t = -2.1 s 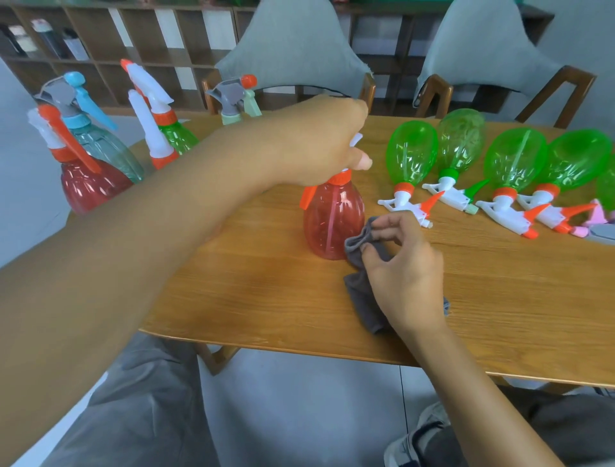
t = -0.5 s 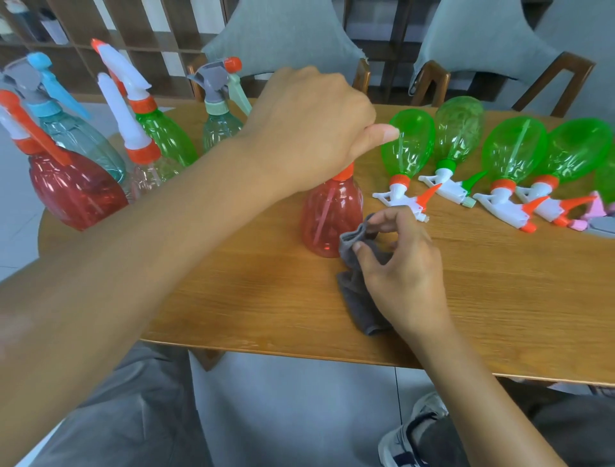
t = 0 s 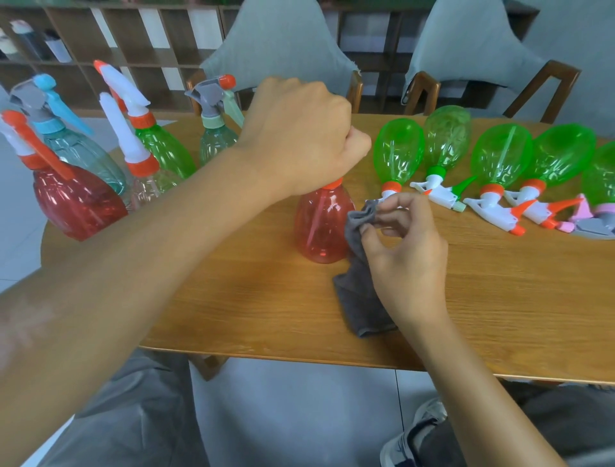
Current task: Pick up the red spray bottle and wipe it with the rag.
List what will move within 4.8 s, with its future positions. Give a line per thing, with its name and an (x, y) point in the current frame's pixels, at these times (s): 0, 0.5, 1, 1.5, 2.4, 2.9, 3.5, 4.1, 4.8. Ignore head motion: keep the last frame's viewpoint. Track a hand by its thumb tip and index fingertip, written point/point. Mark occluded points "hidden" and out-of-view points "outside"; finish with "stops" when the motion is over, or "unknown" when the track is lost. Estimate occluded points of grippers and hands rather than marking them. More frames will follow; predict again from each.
small red spray bottle: (324, 212) (323, 215) (326, 205) (327, 204) (343, 164) (386, 182) (358, 171) (357, 174) (339, 171)
gray rag: (359, 284) (354, 278) (360, 276) (368, 274) (374, 266) (391, 294) (376, 273) (381, 279) (379, 295)
left hand: (348, 118)/(309, 139) (351, 123)/(315, 143) (315, 206)/(276, 166) (341, 236)/(318, 196) (369, 187)/(356, 174) (396, 232)/(371, 178) (378, 206)/(333, 161) (377, 194)/(362, 164) (360, 182)/(338, 168)
right hand: (368, 228)/(382, 211) (363, 215)/(368, 200) (376, 211)/(391, 194) (380, 221)/(390, 209) (418, 208)/(413, 188) (421, 199)/(371, 202) (402, 220)/(374, 211) (409, 217)/(386, 213) (395, 215)/(378, 235)

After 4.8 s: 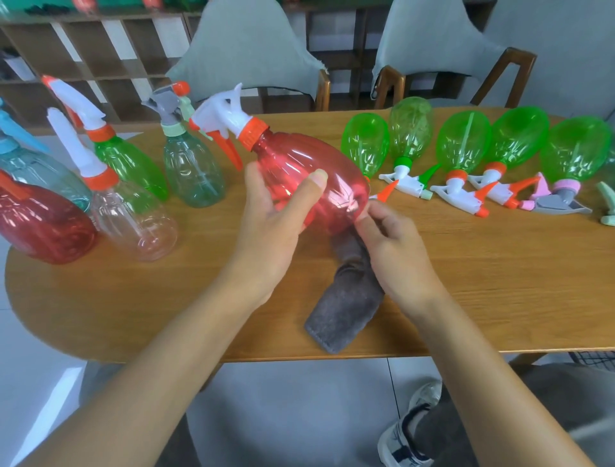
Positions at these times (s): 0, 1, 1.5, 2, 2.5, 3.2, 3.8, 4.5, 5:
small red spray bottle: (296, 168) (271, 184) (244, 206) (255, 213) (240, 206) (234, 212) (236, 216) (200, 219) (212, 218)
gray rag: (350, 287) (350, 283) (330, 281) (322, 262) (285, 262) (286, 253) (288, 261) (260, 260) (264, 250)
left hand: (318, 177)/(297, 165) (296, 184)/(275, 177) (282, 219)/(251, 189) (286, 241)/(256, 196) (268, 234)/(248, 201) (246, 223)/(244, 201) (252, 232)/(249, 194) (223, 238)/(215, 198) (225, 226)/(229, 199)
right hand: (358, 207)/(344, 228) (345, 208)/(350, 213) (318, 191)/(319, 207) (303, 182)/(312, 174) (281, 204)/(262, 183) (284, 190)/(277, 172) (275, 171)/(276, 167) (251, 186)/(250, 181) (255, 179)/(249, 175)

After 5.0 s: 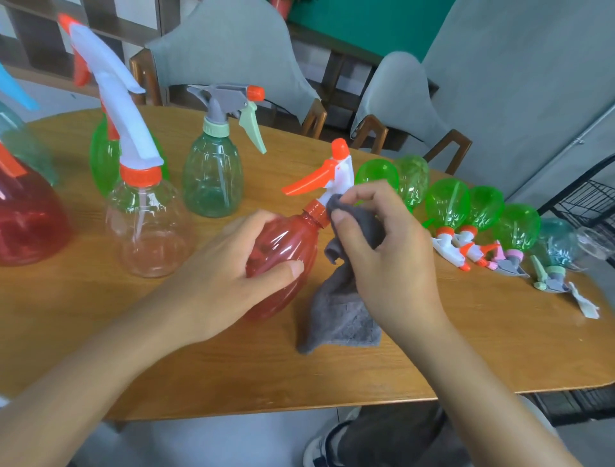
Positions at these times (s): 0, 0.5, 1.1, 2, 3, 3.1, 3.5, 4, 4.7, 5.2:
small red spray bottle: (288, 247) (292, 248) (293, 245) (291, 238) (297, 240) (296, 239) (294, 240) (299, 243) (299, 249) (303, 250)
gray rag: (343, 292) (347, 298) (343, 305) (340, 309) (338, 304) (336, 304) (330, 300) (338, 303) (340, 314) (344, 303)
left hand: (303, 260)/(296, 227) (315, 280)/(299, 220) (301, 255)/(287, 219) (298, 259)/(281, 205) (311, 279)/(288, 210) (312, 282)/(291, 215) (303, 270)/(291, 218) (311, 282)/(297, 205) (319, 284)/(303, 215) (315, 290)/(303, 210)
right hand: (340, 215)/(342, 211) (340, 214)/(346, 216) (329, 228)/(347, 232) (344, 240)/(345, 239) (349, 213)/(351, 221) (350, 209)/(351, 220) (347, 211)/(344, 213) (346, 224)/(349, 223) (343, 238)/(343, 234) (351, 236)/(348, 235)

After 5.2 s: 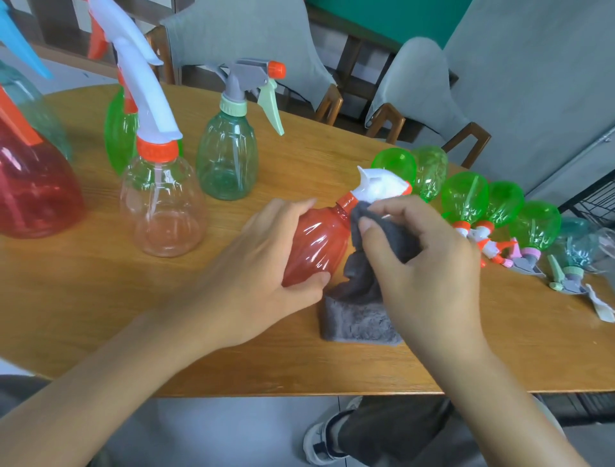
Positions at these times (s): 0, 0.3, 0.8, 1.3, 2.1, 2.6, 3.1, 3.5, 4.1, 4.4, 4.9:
small red spray bottle: (320, 236) (320, 238) (319, 239) (324, 243) (304, 225) (318, 246) (315, 245) (308, 241) (302, 224) (316, 226) (323, 232)
gray rag: (360, 291) (378, 292) (366, 301) (356, 303) (366, 280) (360, 272) (354, 282) (347, 286) (369, 277) (362, 275) (367, 278)
left hand: (331, 277)/(320, 195) (331, 284)/(325, 203) (335, 289)/(325, 203) (328, 294)/(320, 213) (323, 242)/(311, 195) (319, 256)/(328, 235) (315, 256)/(324, 238) (313, 251)/(318, 225) (319, 276)/(295, 191) (310, 256)/(302, 197) (315, 285)/(311, 206)
right hand: (371, 223)/(368, 221) (394, 209)/(393, 208) (377, 215)/(383, 216) (372, 220)/(383, 226) (420, 222)/(413, 223) (372, 217)/(382, 217) (366, 233)/(377, 230) (357, 251)/(357, 245) (416, 230)/(397, 227) (408, 235)/(382, 219) (402, 235)/(369, 236)

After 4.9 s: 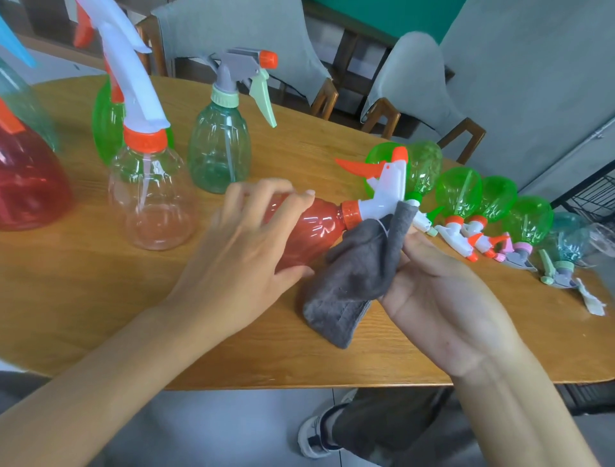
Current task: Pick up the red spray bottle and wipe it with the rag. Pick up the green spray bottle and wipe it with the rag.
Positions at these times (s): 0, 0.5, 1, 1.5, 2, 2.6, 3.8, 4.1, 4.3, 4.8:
small red spray bottle: (315, 225) (310, 232) (309, 233) (319, 252) (314, 244) (307, 226) (263, 200) (284, 212) stops
gray rag: (359, 272) (352, 272) (360, 269) (375, 273) (369, 266) (358, 278) (347, 283) (369, 281) (381, 287) (393, 289)
left hand: (308, 278)/(303, 199) (308, 281)/(300, 207) (301, 276)/(298, 209) (302, 287)/(313, 223) (304, 280)/(305, 214) (303, 267)/(292, 196) (255, 233)/(233, 199) (284, 255)/(308, 229) (302, 245)/(335, 211) (347, 236)/(337, 216)
right hand: (394, 228)/(361, 229) (387, 226)/(355, 218) (427, 226)/(412, 221) (395, 200)/(419, 196) (377, 203)/(378, 237) (368, 236)/(383, 263) (359, 253)/(366, 286) (413, 242)/(388, 255) (433, 256)/(407, 258) (425, 263)/(417, 264)

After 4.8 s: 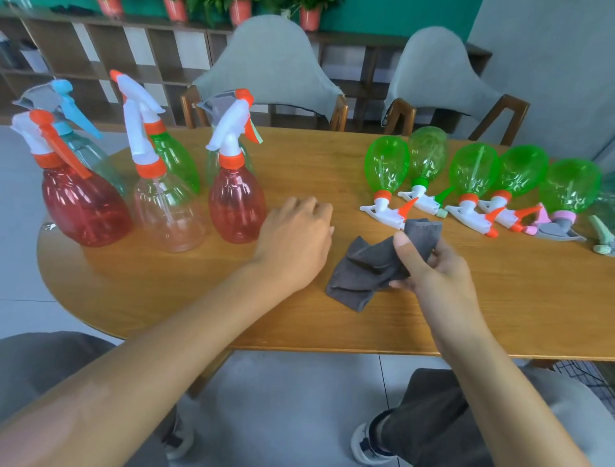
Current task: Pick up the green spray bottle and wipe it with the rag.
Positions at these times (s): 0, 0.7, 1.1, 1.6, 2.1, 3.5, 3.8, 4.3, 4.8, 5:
gray rag: (376, 264) (414, 270) (416, 269) (408, 263) (373, 258) (352, 253) (351, 267) (353, 275) (376, 218) (370, 214)
green spray bottle with orange trigger: (386, 170) (385, 169) (379, 162) (333, 203) (334, 209) (325, 214) (332, 207) (339, 204) (340, 210) (338, 211)
left hand: (330, 222)/(324, 208) (380, 217)/(387, 208) (390, 170)/(382, 178) (359, 115)/(352, 156) (365, 139)/(380, 128) (382, 113)/(376, 136) (380, 113)/(376, 135) (411, 115)/(385, 146) (408, 124)/(384, 156) (410, 123)/(388, 151)
right hand: (399, 235)/(397, 238) (456, 256)/(445, 244) (462, 254)/(444, 247) (443, 234)/(433, 231) (395, 213)/(383, 210) (358, 184)/(357, 184) (359, 220)/(361, 219) (364, 242)/(367, 228) (389, 192)/(409, 200) (379, 193)/(403, 206)

